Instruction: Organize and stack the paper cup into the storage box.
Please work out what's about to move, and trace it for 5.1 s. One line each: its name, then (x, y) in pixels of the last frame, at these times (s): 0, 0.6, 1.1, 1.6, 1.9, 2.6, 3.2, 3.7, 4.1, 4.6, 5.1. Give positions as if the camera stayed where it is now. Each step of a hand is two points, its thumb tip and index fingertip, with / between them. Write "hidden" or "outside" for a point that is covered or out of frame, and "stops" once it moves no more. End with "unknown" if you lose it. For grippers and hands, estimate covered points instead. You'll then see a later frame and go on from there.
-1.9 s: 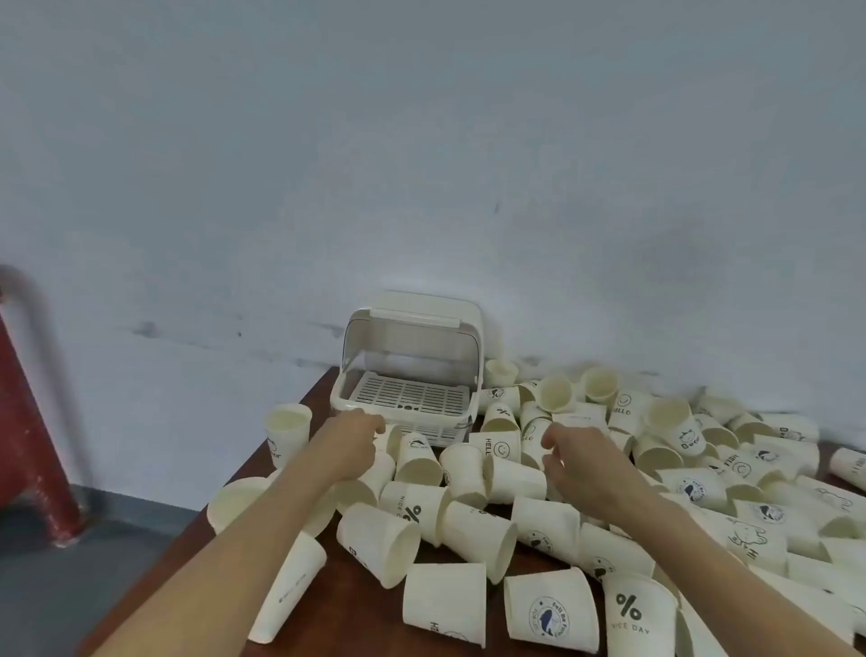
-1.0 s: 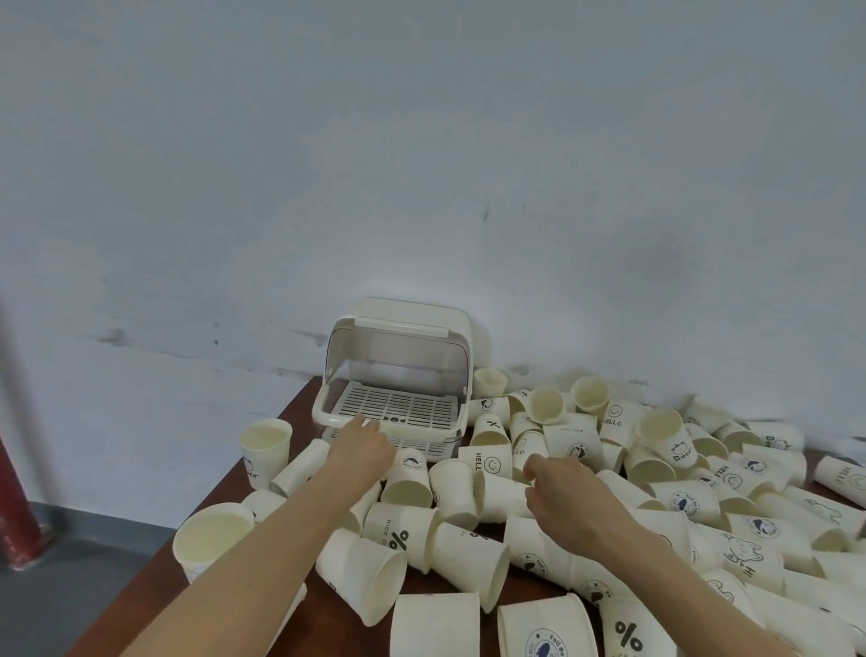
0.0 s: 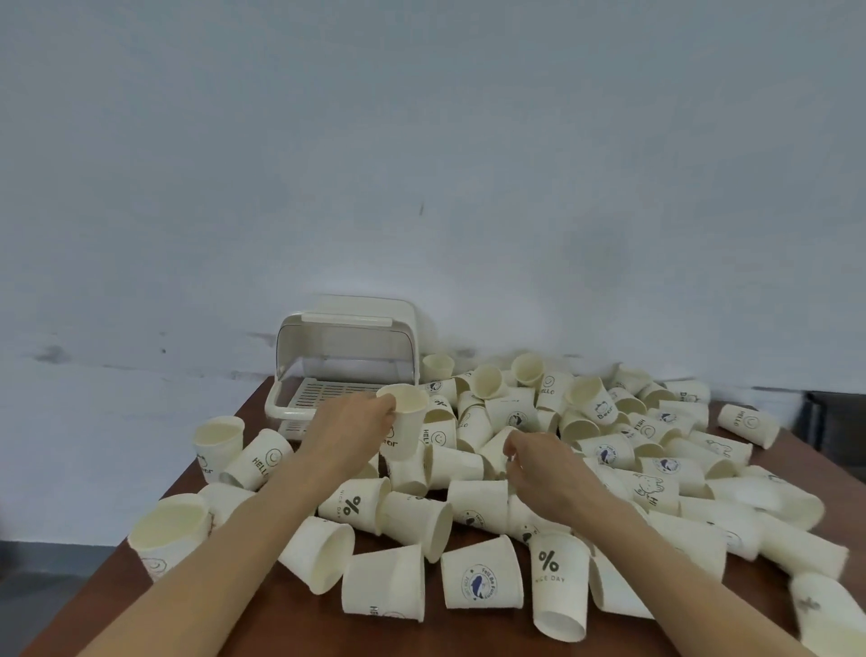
white paper cup with small black print: (403, 420) (557, 417) (654, 399) (708, 394) (722, 389) (722, 385) (732, 373) (686, 362) (618, 365) (502, 378) (402, 372)
HELLO smiley paper cup: (748, 425) (748, 425) (748, 425) (748, 425) (748, 425) (748, 423) (759, 402) (736, 386) (673, 377) (570, 374) (464, 368)
left hand: (390, 403)/(384, 411) (539, 412)/(536, 412) (641, 394)/(634, 397) (699, 387)/(688, 392) (715, 383)/(705, 388) (713, 378)/(705, 381) (721, 365)/(715, 369) (672, 347)/(664, 350) (605, 349)/(596, 355) (488, 363)/(481, 371) (394, 360)/(389, 367)
right hand: (507, 452)/(504, 444) (624, 464)/(614, 455) (735, 454)/(726, 441) (780, 447)/(773, 444) (772, 435)/(773, 433) (757, 439)/(766, 435) (792, 403)/(778, 398) (771, 387)/(749, 389) (706, 373)/(693, 375) (590, 366)/(590, 375) (468, 366)/(468, 374)

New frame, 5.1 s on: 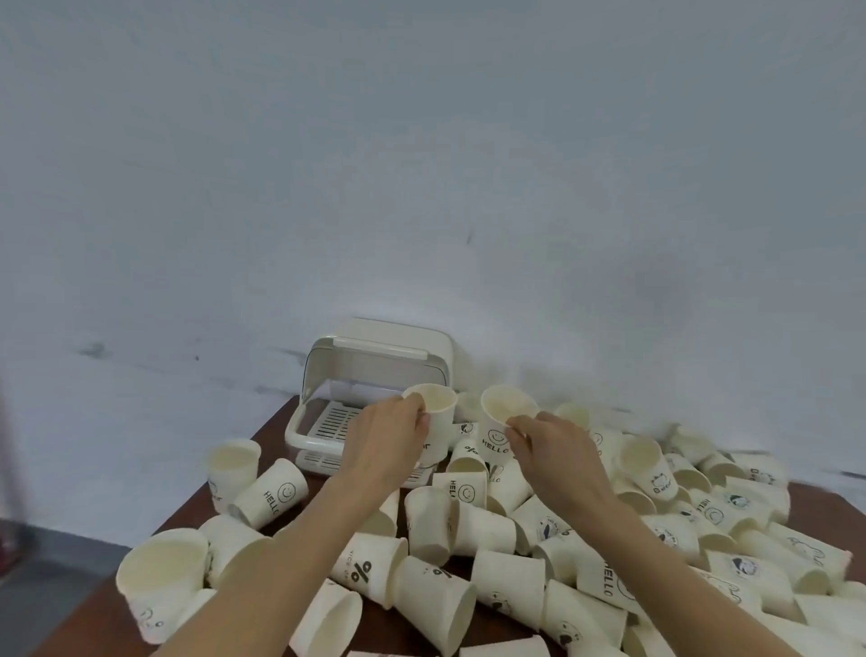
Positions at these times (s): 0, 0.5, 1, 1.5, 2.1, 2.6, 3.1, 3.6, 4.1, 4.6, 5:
white paper cup with small black print: (433, 420) (361, 400) (342, 422) (343, 422) (343, 422) (342, 420) (341, 418) (339, 430) stops
HELLO smiley paper cup: (503, 423) (432, 413) (393, 418) (391, 430) (386, 435) stops
left hand: (425, 404)/(418, 412) (351, 397)/(351, 406) (329, 420)/(330, 427) (327, 432)/(334, 429) (327, 441)/(335, 435) (329, 439)/(340, 430) (337, 428)/(348, 421) (353, 445)/(358, 458) (312, 491)/(322, 500) (303, 515)/(305, 523) (299, 480)/(309, 467)
right hand: (508, 423)/(507, 430) (435, 412)/(437, 422) (398, 424)/(399, 436) (394, 437)/(394, 446) (389, 437)/(392, 442) (390, 438)/(391, 441) (408, 451)/(397, 433) (496, 468)/(475, 438) (513, 494)/(487, 463) (497, 495)/(469, 469) (500, 495)/(473, 469)

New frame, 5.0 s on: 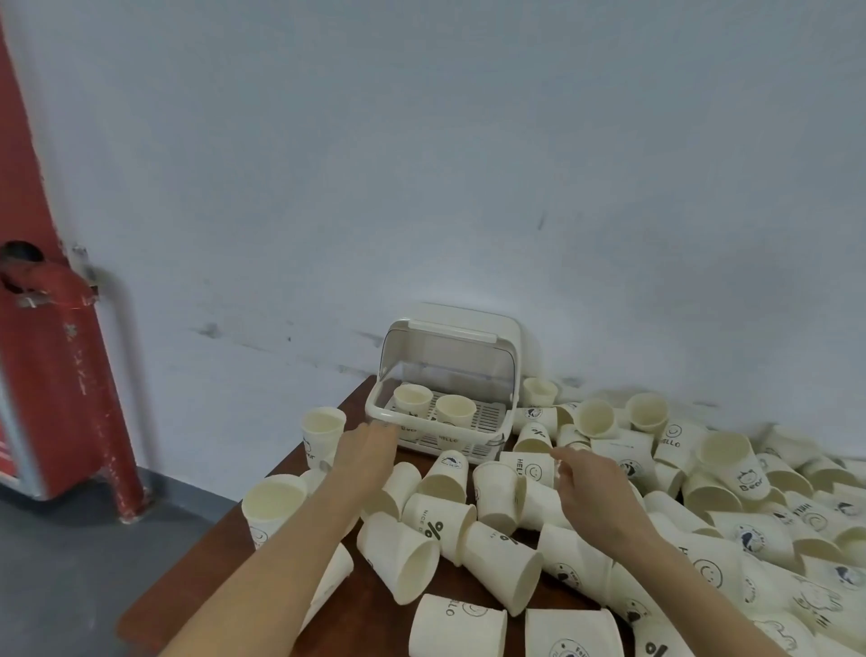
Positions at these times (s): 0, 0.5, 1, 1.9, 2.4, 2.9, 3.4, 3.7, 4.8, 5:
HELLO smiley paper cup: (342, 456) (333, 460) (399, 460) (569, 460) (667, 502) (805, 537) outside outside outside (764, 496)
paper cup with % sign: hidden hidden hidden outside outside outside outside outside outside (836, 541)
left hand: (380, 443)/(388, 434) (380, 443)/(380, 436) (399, 420)/(409, 408) (561, 450)/(555, 447) (657, 494)/(642, 494) (783, 545)/(762, 544) outside outside (837, 533)/(812, 529) (744, 489)/(727, 488)
right hand: (569, 470)/(542, 445) (571, 473)/(549, 446) (555, 476)/(534, 451) (667, 509)/(637, 470) (816, 573)/(776, 532) outside outside outside outside (864, 561)/(859, 561)

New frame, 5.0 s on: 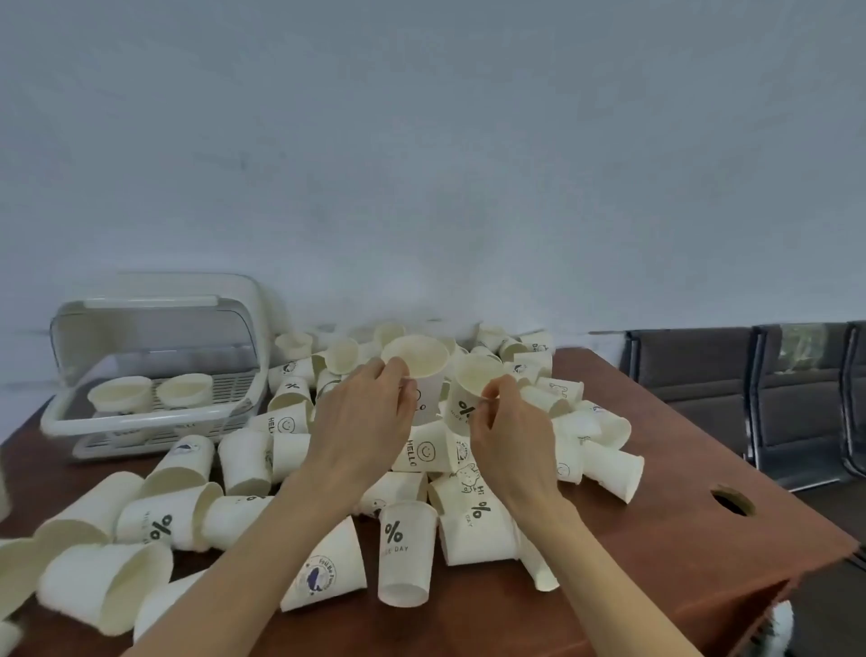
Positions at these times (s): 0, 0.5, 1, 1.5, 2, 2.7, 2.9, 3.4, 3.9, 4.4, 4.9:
HELLO smiley paper cup: (418, 377) (292, 365) (169, 367) (88, 342) (123, 381) (128, 394) (125, 392) (121, 398) stops
paper cup with % sign: (472, 392) (343, 376) (245, 372) (178, 346) (180, 381) (184, 386) stops
mostly plain white paper cup: (92, 512) (92, 512) (92, 512) (92, 512) (92, 512) (92, 512) (92, 512) (92, 512) (92, 512) (108, 487) (108, 448)
left hand: (409, 376)/(403, 380) (271, 363)/(265, 373) (133, 360)/(134, 366) (59, 363)/(70, 362) (87, 381)/(93, 372) (101, 412)/(106, 390) (106, 400)/(113, 385) (115, 426)/(122, 429) (65, 503)/(65, 518) (85, 495)/(82, 508) (93, 449)/(106, 459)
right hand: (486, 399)/(484, 400) (355, 379)/(354, 383) (260, 370)/(262, 374) (197, 345)/(202, 342) (196, 375)/(193, 376) (195, 388)/(186, 383) (189, 395)/(180, 376) (200, 419)/(185, 392) (206, 428)/(192, 411) (223, 424)/(204, 390) (226, 431)/(203, 410)

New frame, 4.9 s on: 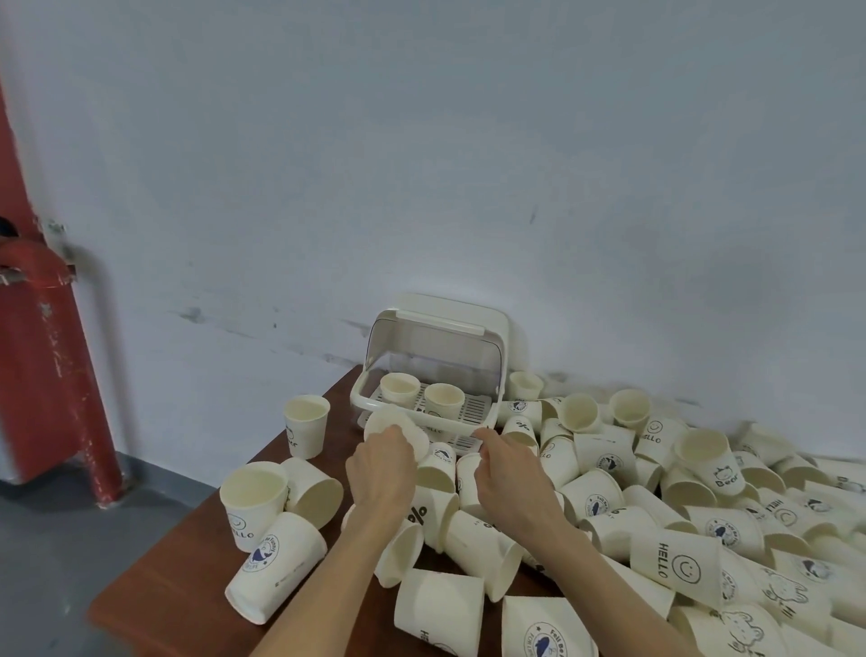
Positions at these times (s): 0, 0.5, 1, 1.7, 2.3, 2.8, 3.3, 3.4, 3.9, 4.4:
mostly plain white paper cup: (398, 433) (460, 420) (519, 436) (577, 445) (596, 429) (586, 419) (517, 403) (500, 402) (418, 369) (395, 353)
paper cup with bear print: (710, 462) (710, 462) (710, 462) (710, 462) (707, 450) (664, 409) (561, 399) (547, 397) (483, 385) (456, 370)
left hand: (394, 433)/(396, 443) (444, 464)/(451, 457) (514, 435)/(514, 440) (583, 438)/(579, 440) (598, 422)/(591, 426) (588, 407)/(581, 415) (519, 392)/(510, 403) (501, 391)/(494, 403) (411, 366)/(408, 383) (387, 357)/(387, 373)
right hand: (490, 459)/(472, 431) (528, 463)/(507, 433) (605, 476)/(586, 446) (708, 479)/(698, 459) (737, 482)/(718, 475) (690, 427)/(683, 432) (576, 410)/(577, 420) (560, 407)/(563, 418) (500, 389)/(498, 403) (467, 382)/(464, 389)

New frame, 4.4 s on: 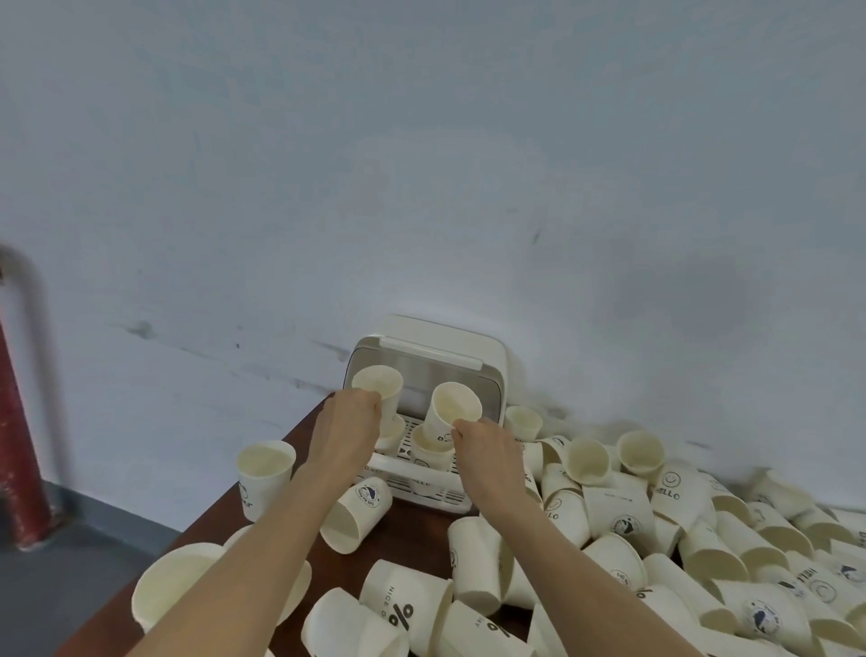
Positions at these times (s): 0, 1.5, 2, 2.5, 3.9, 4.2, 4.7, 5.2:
mostly plain white paper cup: (379, 394) (386, 427) stops
paper cup with bear print: (451, 413) (436, 438) (433, 438) (439, 444) stops
paper cup with blue whale logo: (356, 515) (356, 515) (356, 515) (356, 515) (370, 485) (421, 495) (519, 505) (684, 513)
left hand: (368, 399)/(368, 419) (369, 440)/(378, 434) (381, 439)/(390, 436) (371, 497)/(371, 512) (377, 480)/(377, 490) (427, 488)/(425, 490) (533, 509)/(526, 509) (698, 514)/(686, 513)
right hand: (464, 430)/(459, 438) (453, 504)/(443, 478) (452, 475)/(450, 421) (496, 509)/(478, 475) (518, 541)/(496, 492) (551, 562)/(525, 520) (628, 560)/(605, 516) (789, 575)/(763, 528)

